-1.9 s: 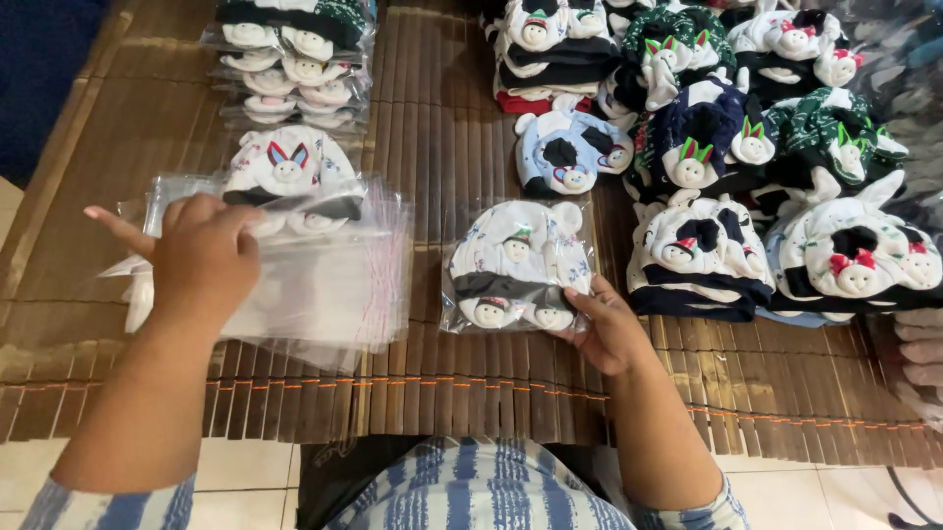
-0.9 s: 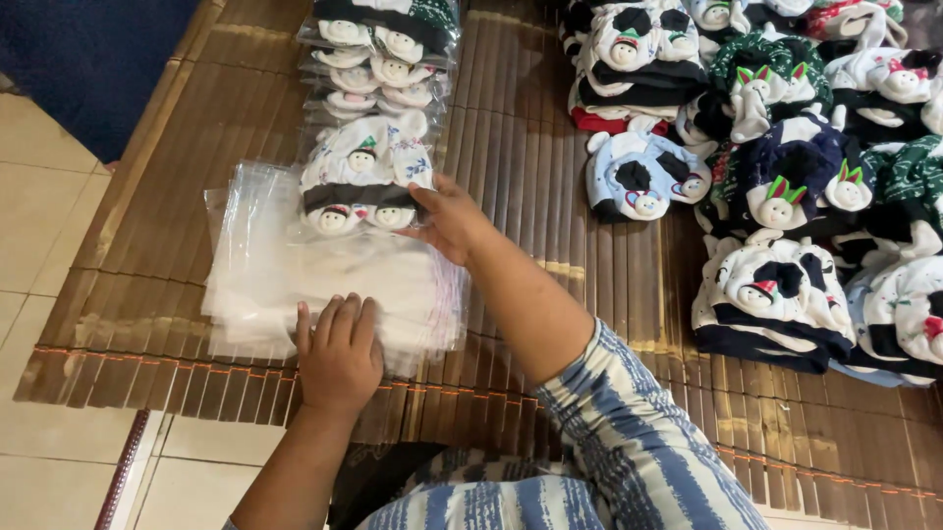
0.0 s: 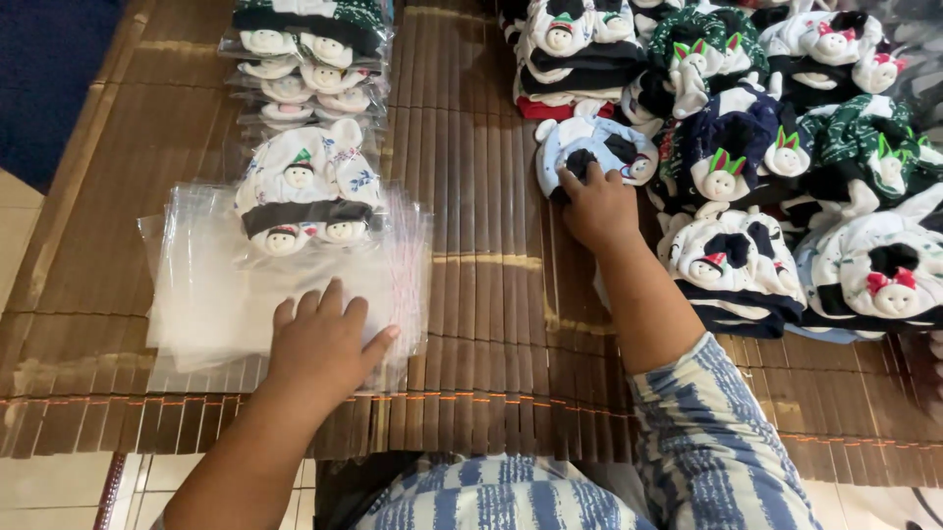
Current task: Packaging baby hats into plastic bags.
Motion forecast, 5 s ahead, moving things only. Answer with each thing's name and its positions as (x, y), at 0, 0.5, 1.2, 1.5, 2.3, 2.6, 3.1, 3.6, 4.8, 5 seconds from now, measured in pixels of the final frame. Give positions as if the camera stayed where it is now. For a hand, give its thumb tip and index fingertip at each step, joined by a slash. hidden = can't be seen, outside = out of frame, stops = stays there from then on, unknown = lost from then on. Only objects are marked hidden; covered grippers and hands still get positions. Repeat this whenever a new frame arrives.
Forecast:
light blue baby hat with ears: (589, 153) (539, 246) (516, 270) (513, 275) (510, 282) (510, 282) (514, 278) (514, 276) (523, 266) (521, 267)
light blue baby bootie: (631, 156) (579, 260) (555, 281) (555, 282) (607, 271) (611, 273) (617, 274) (633, 280) (577, 307) (564, 313)
light blue baby bootie: (581, 169) (521, 265) (499, 303) (495, 290) (431, 265) stops
left hand: (389, 334)/(361, 310) (466, 262)/(466, 243) (493, 344)/(514, 283) (478, 312)/(499, 267) (405, 294)/(436, 263) (402, 305)/(433, 271) (509, 318)/(533, 289) (514, 295)/(518, 292) (514, 285)/(523, 281) (507, 294)/(513, 293)
right hand: (570, 207)/(565, 173) (510, 284)/(502, 264) (528, 346)/(529, 281) (546, 315)/(535, 280) (592, 312)/(587, 273) (592, 311)/(588, 274) (600, 306)/(593, 268) (620, 305)/(623, 273) (543, 326)/(540, 299) (560, 333)/(556, 312)

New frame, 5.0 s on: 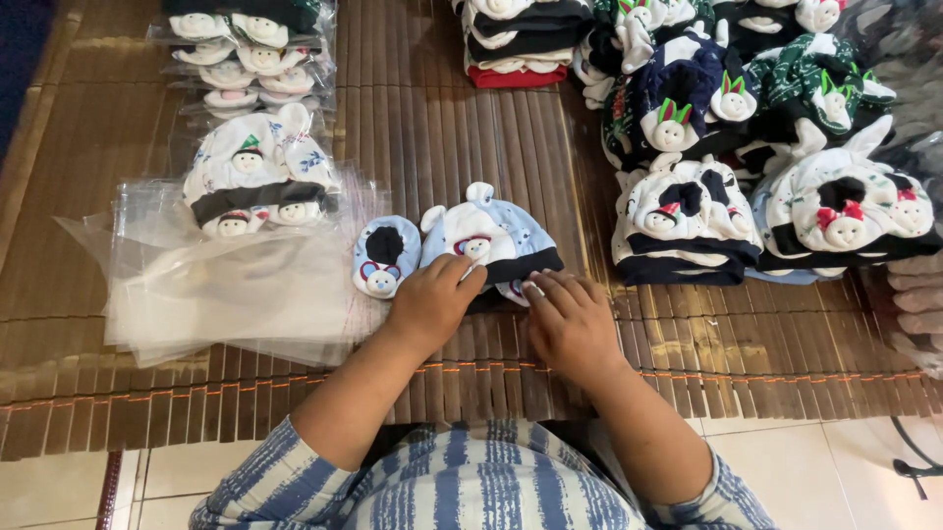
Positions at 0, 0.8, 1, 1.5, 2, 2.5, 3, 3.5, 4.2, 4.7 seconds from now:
light blue baby hat with ears: (488, 246) (498, 246) (495, 244) (478, 246) (495, 240) (492, 237) (481, 233) (474, 236) stops
light blue baby bootie: (385, 256) (388, 251) (386, 249) (513, 221) (487, 252) (467, 286) (466, 280) (436, 295) stops
left hand: (472, 274)/(479, 272) (458, 294)/(459, 294) (461, 297)/(461, 297) (464, 288)/(466, 287) (456, 252)/(452, 243) (453, 251)/(450, 247) (435, 264)/(443, 267) (412, 271)/(424, 265) (398, 278)/(409, 260) (410, 283)/(398, 249)
right hand: (528, 308)/(522, 287) (380, 302)/(372, 245) (387, 283)/(373, 248) (536, 221)/(534, 208) (498, 285)/(498, 246) (463, 313)/(446, 286) (447, 315)/(441, 300) (530, 280)/(522, 263) (539, 288)/(545, 275) (530, 284)/(528, 261)

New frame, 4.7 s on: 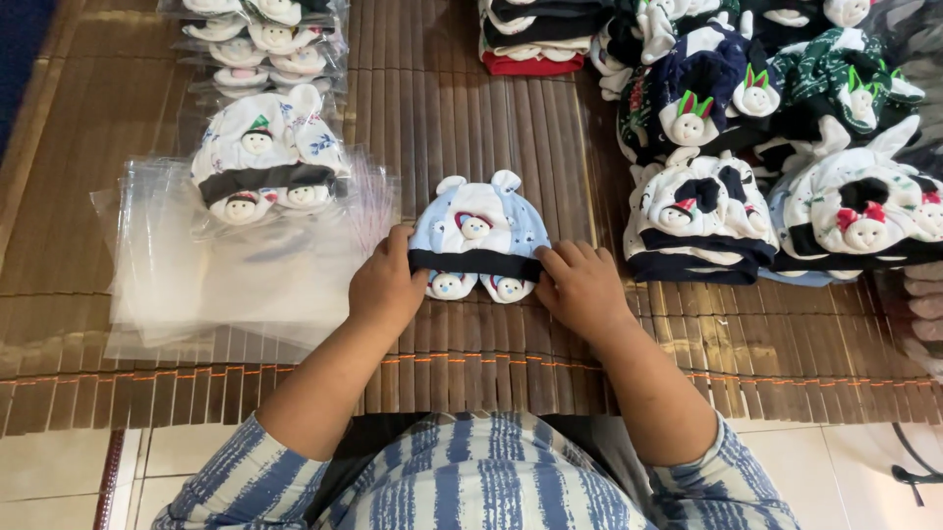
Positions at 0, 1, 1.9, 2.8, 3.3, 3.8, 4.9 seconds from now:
light blue baby hat with ears: (479, 228) (484, 229) (481, 232) (478, 238) (482, 203) (480, 206) (510, 215)
left hand: (421, 272)/(410, 237) (439, 252)/(437, 227) (469, 241)/(460, 187) (456, 247)/(418, 234) (475, 254)/(467, 211) (485, 297)/(466, 228) (324, 272)/(342, 238)
right hand: (542, 277)/(541, 254) (521, 250)/(519, 241) (478, 236)/(476, 193) (503, 249)/(537, 236) (500, 233)/(510, 217) (477, 257)/(473, 218) (525, 246)/(522, 211)

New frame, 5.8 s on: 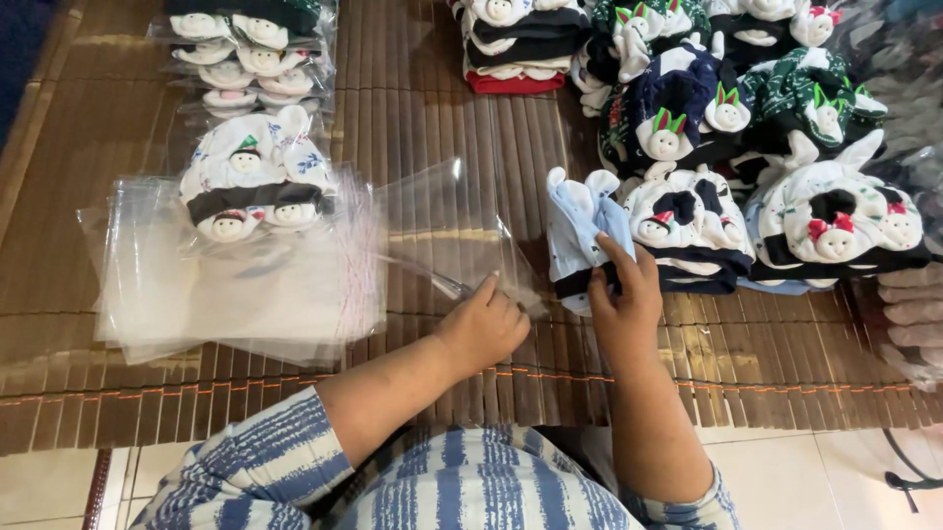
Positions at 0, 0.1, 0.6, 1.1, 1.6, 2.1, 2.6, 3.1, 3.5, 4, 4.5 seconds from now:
light blue baby hat with ears: (588, 233) (591, 227) (600, 239) (591, 264) (496, 329) (523, 292) (514, 261) (499, 240) (484, 240) (478, 228) (477, 222)
clear plastic bag: (449, 238) (447, 234) (456, 193) (463, 193) (463, 188) (463, 181) (466, 194) (464, 192) (465, 210) (462, 210) (466, 222)
left hand: (523, 319)/(520, 317) (529, 312)/(526, 310) (480, 264)/(478, 264) (449, 273)/(460, 241) (447, 250)/(448, 244) (454, 257)/(465, 240) (499, 281)/(509, 253) (522, 290)/(529, 263) (509, 279)/(518, 252) (540, 304)/(553, 279) (540, 319)/(555, 293)
right hand: (598, 271)/(602, 235) (604, 269)/(607, 233) (615, 286)/(616, 253) (614, 304)/(611, 268) (542, 348)/(524, 319) (552, 313)/(543, 280) (526, 297)/(565, 271) (523, 286)/(558, 277) (484, 305)/(514, 273) (523, 280)/(528, 256) (507, 271)/(515, 243)

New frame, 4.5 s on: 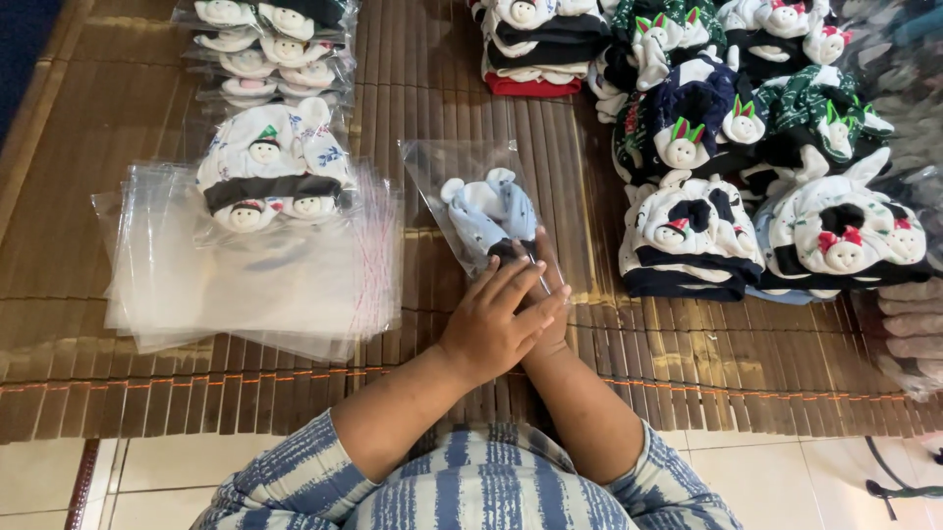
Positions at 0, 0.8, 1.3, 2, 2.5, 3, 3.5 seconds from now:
light blue baby hat with ears: (491, 219) (498, 218) (497, 216) (483, 189) (486, 191) (479, 189) (478, 193)
left hand: (551, 318)/(567, 293) (531, 307)/(542, 280) (526, 313)/(535, 296) (511, 303)/(523, 281) (446, 262)/(419, 223) (449, 239)/(418, 231) (438, 235)/(420, 229)
right hand: (516, 270)/(525, 243) (486, 297)/(493, 254) (469, 287)/(467, 247) (454, 251)/(451, 216) (542, 320)/(534, 316) (532, 228)/(540, 230) (530, 243)/(543, 224)

